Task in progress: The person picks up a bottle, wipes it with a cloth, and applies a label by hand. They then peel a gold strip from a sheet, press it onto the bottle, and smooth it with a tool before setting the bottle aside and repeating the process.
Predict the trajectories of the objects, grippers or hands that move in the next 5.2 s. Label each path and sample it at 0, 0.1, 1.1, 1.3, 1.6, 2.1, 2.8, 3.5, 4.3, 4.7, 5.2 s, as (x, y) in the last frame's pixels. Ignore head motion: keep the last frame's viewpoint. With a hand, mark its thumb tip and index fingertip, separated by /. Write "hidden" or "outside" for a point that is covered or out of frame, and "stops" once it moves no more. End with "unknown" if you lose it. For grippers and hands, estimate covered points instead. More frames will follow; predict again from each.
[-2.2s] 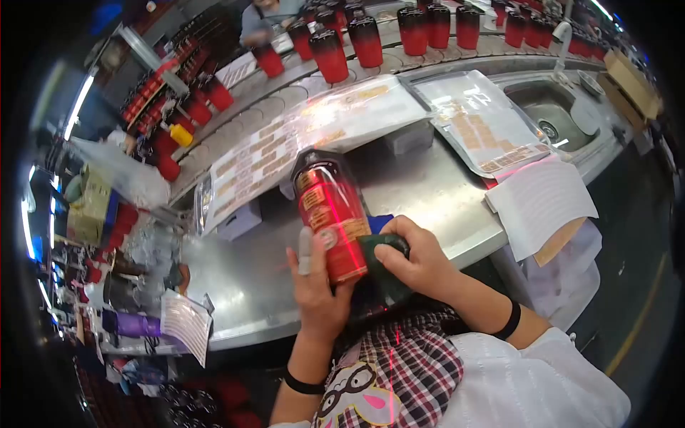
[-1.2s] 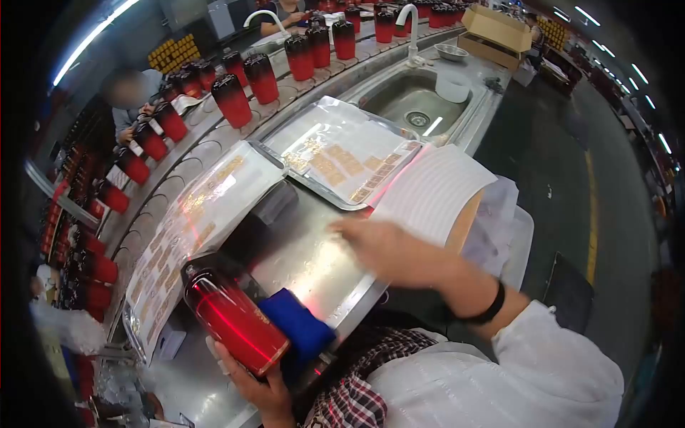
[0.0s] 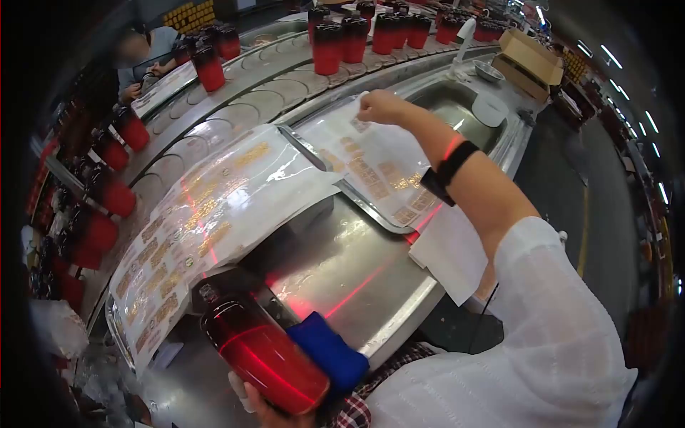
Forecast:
red and black glass bottle: (260, 351) (260, 349) (258, 334) (256, 341) (257, 339) (258, 340) (257, 342) (264, 345) (256, 340) (250, 347) (251, 350)
dark green smoothing scraper: hidden hidden hidden hidden (266, 328) hidden hidden (194, 345) (222, 366) (264, 380) (179, 347)
small square gold label: (360, 124) (330, 134) (248, 352) (246, 351) (246, 347) (239, 341) (238, 339) (241, 334) (238, 335) (233, 342) (232, 345)
left hand: (309, 403)/(239, 382) (307, 399)/(239, 378) (304, 406)/(234, 368) (227, 375)/(196, 336) (224, 353)/(199, 319) (224, 350)/(197, 315) (220, 351)/(195, 313) (223, 349)/(197, 311) (200, 359)/(195, 323) (212, 367)/(167, 334) (190, 372)/(175, 339)
right hand: (360, 119)/(361, 114) (331, 129)/(334, 121) (250, 356)/(252, 345) (247, 351)/(250, 342) (262, 358)/(239, 349) (269, 369)/(235, 352) (268, 366)/(234, 345) (209, 348)/(200, 332) (243, 362)/(227, 358) (291, 379)/(269, 382) (186, 349)/(188, 327)

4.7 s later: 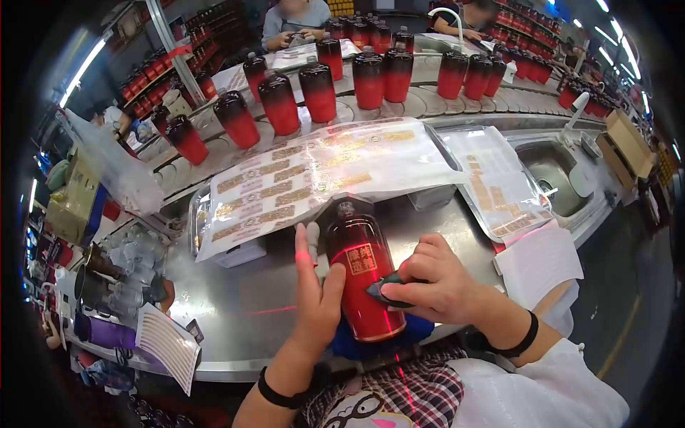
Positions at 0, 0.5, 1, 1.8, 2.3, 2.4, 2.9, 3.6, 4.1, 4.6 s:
red and black glass bottle: (363, 275) (362, 278) (362, 278) (341, 321) outside outside outside hidden hidden hidden
red and black glass bottle: hidden hidden hidden hidden hidden hidden hidden (336, 146) (251, 287) (343, 276)
dark green smoothing scraper: (387, 291) (327, 233) hidden hidden hidden hidden hidden hidden hidden hidden
left hand: (341, 266)/(304, 225) (307, 265)/(297, 238) (321, 248)/(315, 221) (290, 308)/(276, 296) outside unknown
right hand: (401, 305)/(391, 294) (328, 239)/(339, 224) (443, 239)/(430, 224) (294, 86)/(297, 79) (260, 300)/(253, 277) (263, 286)/(257, 263) (276, 180)/(276, 163) (351, 53)/(343, 46) (309, 245)/(303, 213) (472, 162)/(458, 154)

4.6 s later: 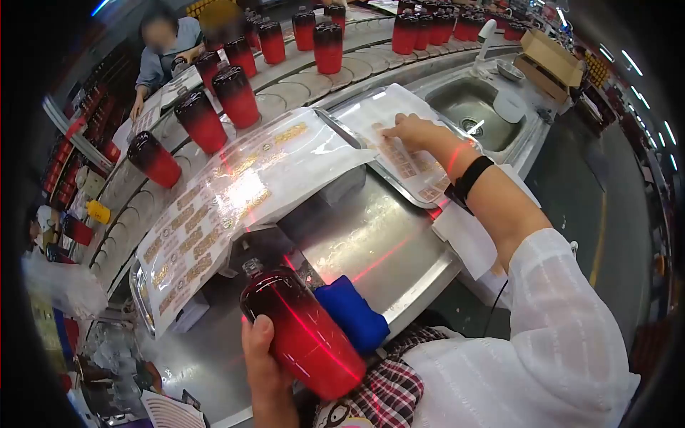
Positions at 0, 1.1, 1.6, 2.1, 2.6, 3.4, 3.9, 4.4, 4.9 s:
red and black glass bottle: (302, 334) (291, 313) stops
gold label with emblem and two large characters: hidden (379, 124) (378, 130) (328, 153) (264, 261) (272, 295) stops
left hand: (256, 319)/(282, 293) (265, 297)/(268, 270) (249, 299)/(237, 275) (277, 307)/(248, 271) (259, 308)/(250, 268) (271, 308)/(242, 282) (281, 314)/(243, 286) (283, 311)/(243, 283) (276, 313)/(242, 282)
right hand: (404, 139)/(386, 135) (382, 109)/(386, 109) (375, 121)/(380, 118) (327, 132)/(335, 120) (272, 250)/(278, 231) (267, 276)/(266, 263) stops

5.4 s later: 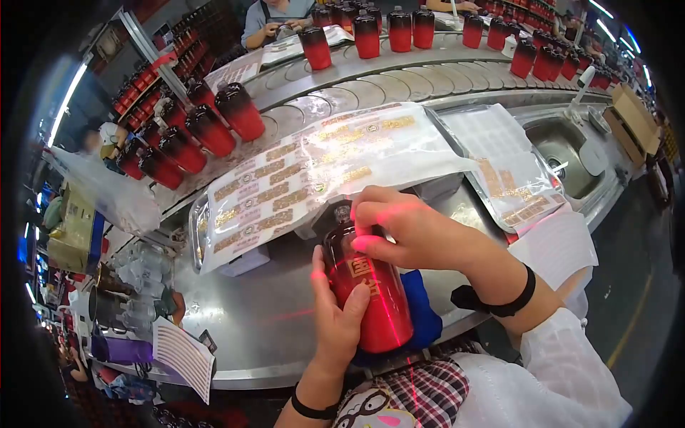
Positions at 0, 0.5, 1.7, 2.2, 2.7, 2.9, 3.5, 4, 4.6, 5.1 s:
dark green smoothing scraper: hidden hidden hidden (363, 210) (398, 226) (381, 200) (396, 229) (406, 327) (403, 278) (413, 279)
left hand: (363, 284)/(326, 249) (332, 250)/(323, 226) (337, 241)/(334, 223) (343, 239)/(339, 222) (352, 262)/(343, 221) (334, 262)/(317, 221) (372, 306)/(362, 259) (341, 327)/(326, 296) (380, 327)/(361, 285) (376, 347)/(369, 313)
right hand: (362, 248)/(365, 233) (385, 269)/(367, 235) (380, 268)/(362, 234) (365, 213)/(364, 194) (388, 219)/(386, 202) (375, 211)/(374, 194) (389, 240)/(391, 222) (406, 325)/(400, 311) (398, 265)/(399, 255) (404, 264)/(407, 255)

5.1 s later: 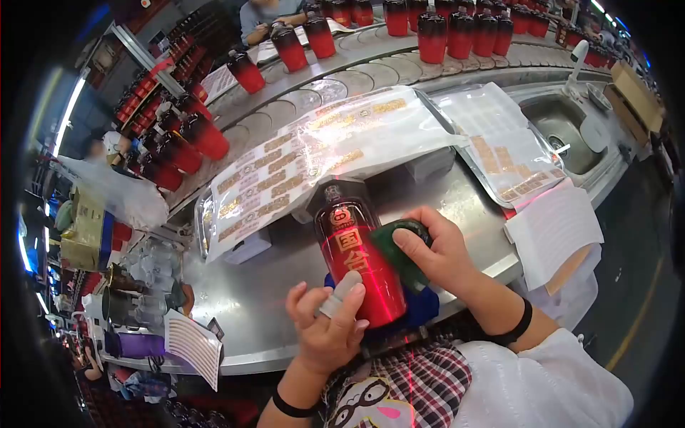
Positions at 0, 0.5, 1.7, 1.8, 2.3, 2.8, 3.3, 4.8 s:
dark green smoothing scraper: (401, 251) (397, 256) (381, 228) (358, 264) (400, 285) hidden hidden hidden
left hand: (367, 320)/(358, 286) (370, 297)/(356, 250) (385, 316)/(370, 278) (369, 323)/(360, 288) (365, 315)/(341, 277) (368, 326)/(330, 274) (363, 327)/(339, 279) (358, 306)/(328, 270)
right hand: (391, 237)/(394, 228) (391, 237)/(391, 233) (379, 234)/(378, 218) (374, 281)/(364, 269) (397, 295)/(396, 278) (455, 144)/(418, 131) (398, 131)/(384, 131) (393, 307)/(400, 298)

